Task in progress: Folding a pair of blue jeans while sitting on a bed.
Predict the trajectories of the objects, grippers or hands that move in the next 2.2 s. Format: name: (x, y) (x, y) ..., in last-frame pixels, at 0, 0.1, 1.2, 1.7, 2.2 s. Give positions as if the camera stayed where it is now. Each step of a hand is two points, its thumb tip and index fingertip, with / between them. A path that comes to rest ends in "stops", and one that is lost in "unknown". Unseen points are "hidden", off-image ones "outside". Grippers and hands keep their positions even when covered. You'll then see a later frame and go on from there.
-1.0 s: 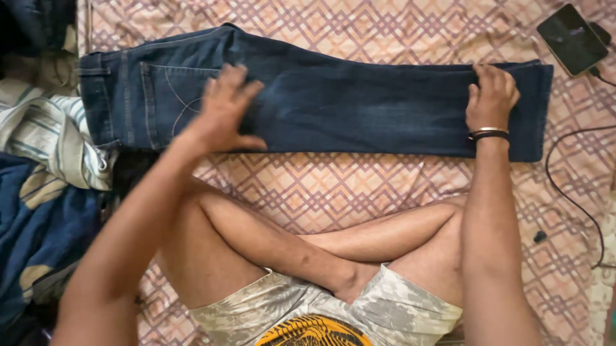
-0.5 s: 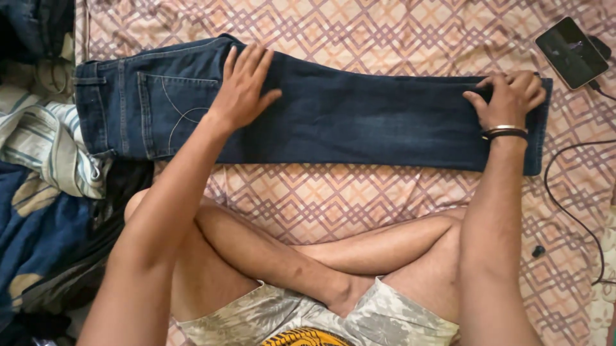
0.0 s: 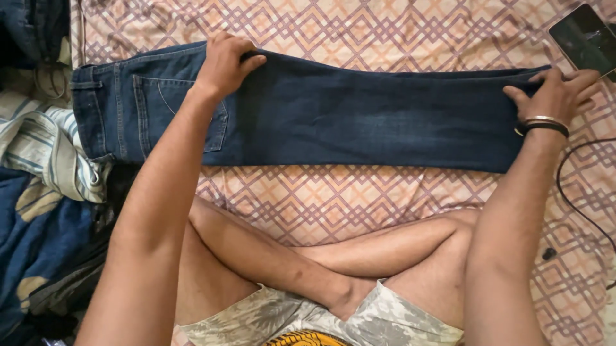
left hand: (264, 58)/(253, 55) (262, 56)/(252, 55) (275, 121)/(261, 69) (297, 120)/(284, 69) (293, 107)/(279, 65)
right hand: (514, 91)/(541, 89) (524, 91)/(543, 91) (444, 93)/(485, 71) (287, 118)/(298, 86) (458, 103)/(493, 79)

